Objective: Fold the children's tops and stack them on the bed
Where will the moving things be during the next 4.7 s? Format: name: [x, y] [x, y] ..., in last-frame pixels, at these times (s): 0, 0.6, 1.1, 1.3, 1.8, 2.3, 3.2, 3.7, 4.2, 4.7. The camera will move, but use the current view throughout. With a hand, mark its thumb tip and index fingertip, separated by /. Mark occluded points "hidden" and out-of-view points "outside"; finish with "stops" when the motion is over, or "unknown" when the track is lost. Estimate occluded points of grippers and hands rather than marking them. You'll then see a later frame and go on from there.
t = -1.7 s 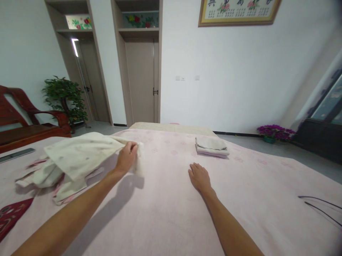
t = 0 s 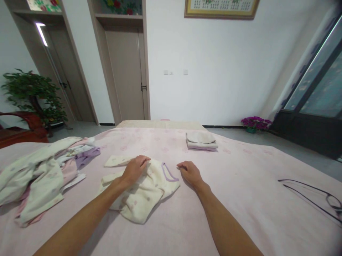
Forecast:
cream patterned children's top with purple collar: [144, 188] [144, 190] [137, 187] [137, 180] [142, 168] [146, 156] [158, 188] [159, 186] stops
left hand: [147, 161]/[151, 161] [145, 171]/[150, 165] [135, 154]/[134, 151] [132, 150]/[130, 148] unknown
right hand: [182, 168]/[178, 167] [174, 177]/[169, 172] [169, 172]/[168, 172] [172, 165]/[170, 168] [180, 153]/[181, 156] [215, 120]/[211, 125] [183, 151]/[183, 149] [213, 162]/[210, 161] [213, 154]/[213, 155] [187, 158]/[188, 152]

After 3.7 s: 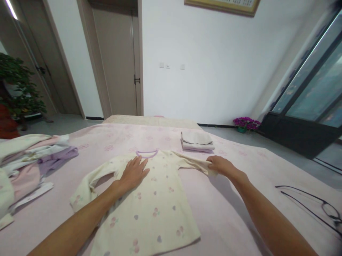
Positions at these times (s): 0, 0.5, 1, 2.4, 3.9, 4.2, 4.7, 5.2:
right hand: [210, 167]/[207, 165] [210, 156]/[209, 158] [182, 161]/[183, 154] [195, 165]/[192, 164] [202, 163]/[197, 160] [204, 165]/[197, 158] [207, 166]/[203, 162] [194, 165]/[195, 166]

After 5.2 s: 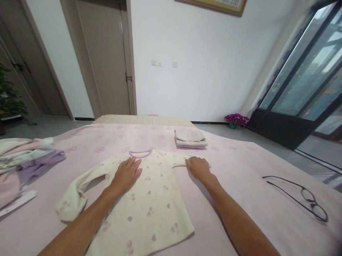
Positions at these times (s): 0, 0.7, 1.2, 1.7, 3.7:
left hand: [140, 169]/[140, 161] [140, 169]/[140, 161] [140, 169]/[140, 161] [139, 168]/[140, 161] [65, 169]/[67, 173]
right hand: [187, 162]/[189, 163] [193, 165]/[191, 165] [183, 161]/[183, 161] [168, 159]/[169, 153] [169, 162]/[171, 154]

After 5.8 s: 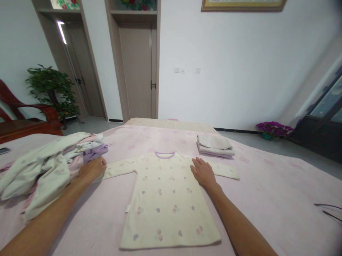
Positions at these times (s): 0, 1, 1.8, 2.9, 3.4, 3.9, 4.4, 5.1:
right hand: [193, 166]/[193, 160] [193, 166]/[193, 160] [193, 166]/[193, 160] [193, 166]/[193, 160] [194, 167]/[194, 161] [175, 162]/[177, 155] [176, 171]/[181, 162] [184, 189]/[187, 176]

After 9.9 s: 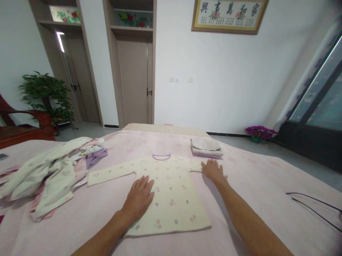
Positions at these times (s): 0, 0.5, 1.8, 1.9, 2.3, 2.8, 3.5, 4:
left hand: [152, 193]/[153, 181] [152, 192]/[153, 181] [153, 193]/[154, 181] [152, 193]/[154, 181] [155, 170]/[155, 165] [156, 170]/[153, 162] [154, 170]/[152, 163] [153, 170]/[152, 164]
right hand: [203, 164]/[208, 161] [171, 168]/[176, 161] [174, 170]/[175, 163] [174, 169]/[175, 163] [173, 170]/[175, 162] [171, 162]/[175, 156] [173, 161]/[174, 156] [172, 162]/[172, 158]

